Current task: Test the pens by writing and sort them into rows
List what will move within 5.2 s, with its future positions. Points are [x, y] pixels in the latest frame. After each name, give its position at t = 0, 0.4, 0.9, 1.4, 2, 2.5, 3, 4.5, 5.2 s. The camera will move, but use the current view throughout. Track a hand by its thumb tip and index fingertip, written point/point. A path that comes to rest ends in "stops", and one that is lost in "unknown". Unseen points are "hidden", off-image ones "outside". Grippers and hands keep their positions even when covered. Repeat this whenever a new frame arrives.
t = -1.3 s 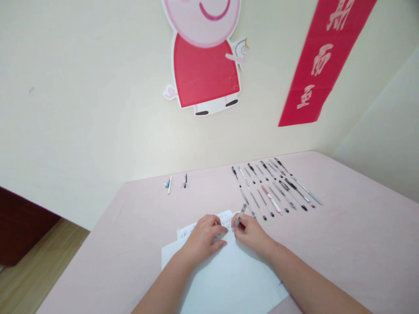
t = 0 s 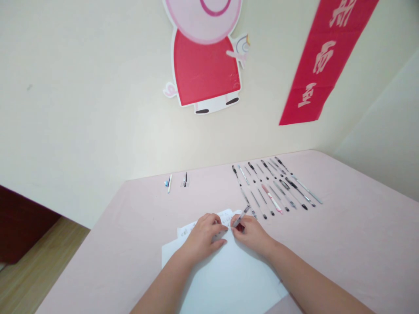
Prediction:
clear grey gel pen: [241, 216] [241, 216] [249, 223] [237, 235] [226, 217] [225, 218] [220, 212] [230, 176] [229, 173]
left hand: [226, 243]/[229, 231] [226, 243]/[229, 231] [225, 240]/[228, 227] [245, 271]/[245, 242] [232, 245]/[231, 232] [233, 247]/[231, 231] [228, 241]/[229, 219] [217, 225]/[221, 219] [216, 225]/[221, 219]
right hand: [235, 229]/[232, 231] [235, 230]/[232, 231] [235, 220]/[230, 219] [238, 223]/[227, 213] [237, 221]/[225, 207] [236, 221]/[226, 209] [230, 229]/[233, 233] [233, 185]/[235, 186] [227, 193]/[230, 193]

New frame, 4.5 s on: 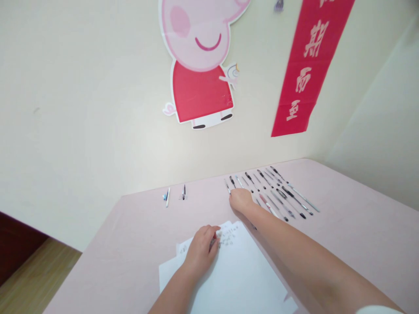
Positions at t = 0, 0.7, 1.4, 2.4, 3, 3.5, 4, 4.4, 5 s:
thin black pen refill: [185, 191] [185, 191] [185, 191] [185, 191] [185, 191] [193, 194] [203, 203] [208, 207] [207, 209]
left hand: [217, 240]/[221, 232] [217, 240]/[221, 233] [212, 237]/[215, 230] [213, 238]/[216, 232] [191, 199]/[191, 192] [194, 203]/[197, 198] [204, 215]/[209, 213] [210, 222]/[216, 218] [188, 220]/[185, 209]
right hand: [232, 196]/[233, 197] [227, 205]/[229, 205] [235, 221]/[231, 222] [234, 221]/[232, 222] [231, 221]/[226, 220] [231, 221]/[224, 217] [231, 221]/[225, 217] [231, 221]/[225, 218] [231, 222]/[225, 221]

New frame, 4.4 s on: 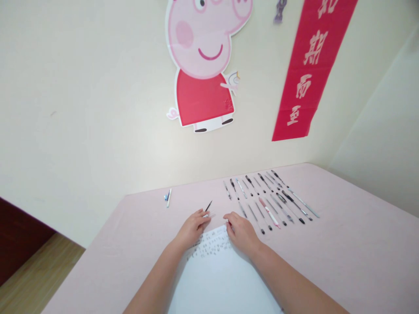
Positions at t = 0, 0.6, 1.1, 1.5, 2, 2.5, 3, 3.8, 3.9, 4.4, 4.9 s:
thin black pen refill: [207, 208] [206, 210] [206, 210] [206, 210] [201, 215] [200, 217] [204, 210] stops
left hand: [208, 223]/[215, 220] [187, 220]/[184, 210] [184, 220]/[185, 221] [191, 223]/[189, 224] [190, 221]/[191, 220] [192, 223]/[191, 222] [195, 226]/[196, 223] [197, 227]/[198, 224] [196, 226]/[197, 223] [190, 222]/[190, 221] [190, 223]/[190, 222]
right hand: [229, 223]/[223, 219] [229, 224]/[224, 222] [231, 227]/[227, 228] [224, 225]/[220, 226] [200, 213]/[197, 215] [198, 214]/[197, 215] [203, 214]/[201, 214] [199, 220]/[196, 219] [203, 217]/[198, 214] [210, 219]/[202, 219] [200, 226]/[195, 227]

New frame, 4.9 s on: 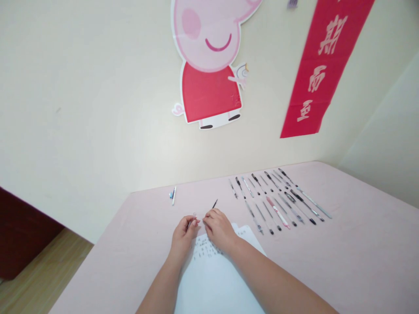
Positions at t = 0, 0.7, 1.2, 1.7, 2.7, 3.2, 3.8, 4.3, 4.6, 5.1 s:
thin black pen refill: [213, 208] [213, 207] [214, 206] [214, 206] [213, 206] [213, 207] [218, 206] [222, 205] [225, 206] [227, 212]
right hand: [207, 225]/[201, 225] [205, 224]/[204, 228] [207, 220]/[201, 218] [209, 216]/[204, 215] [206, 218]/[202, 217] [211, 220]/[206, 217] [212, 224]/[211, 220] [220, 215]/[216, 218] [224, 212]/[218, 213] [231, 211]/[228, 212]

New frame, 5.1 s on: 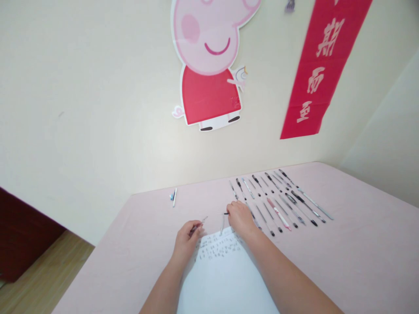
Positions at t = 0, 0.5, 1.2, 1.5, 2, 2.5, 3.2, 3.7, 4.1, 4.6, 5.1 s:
thin black pen refill: [228, 214] [223, 213] [214, 221] [209, 224] [196, 218] [193, 216] [195, 216] [196, 216] [196, 216] [198, 218] [201, 220]
left hand: [201, 227]/[202, 224] [198, 226]/[200, 223] [198, 228]/[202, 223] [199, 230]/[204, 224] [195, 224]/[196, 221] [194, 223]/[194, 220] [194, 223]/[195, 221] [195, 223]/[195, 221] [195, 223]/[196, 220] [197, 225]/[197, 222] [198, 226]/[200, 223]
right hand: [232, 213]/[228, 214] [227, 214]/[224, 216] [215, 221]/[212, 224] [211, 223]/[206, 220] [221, 207]/[216, 205] [220, 219]/[217, 220] [207, 230]/[202, 224] [210, 224]/[210, 228] [211, 224]/[210, 225] [214, 212]/[212, 212] [215, 208]/[214, 207]

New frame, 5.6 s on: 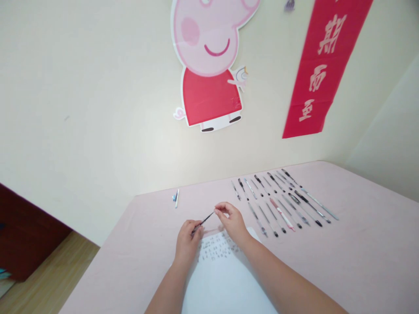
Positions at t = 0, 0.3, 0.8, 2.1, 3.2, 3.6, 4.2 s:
clear pen barrel: hidden hidden hidden [229, 207] [212, 218] stops
right hand: [216, 210]/[215, 209] [215, 212]/[214, 211] [217, 209]/[215, 208] [228, 207]/[224, 206] [218, 216]/[213, 215] [216, 218]/[211, 216] [217, 219]/[216, 218]

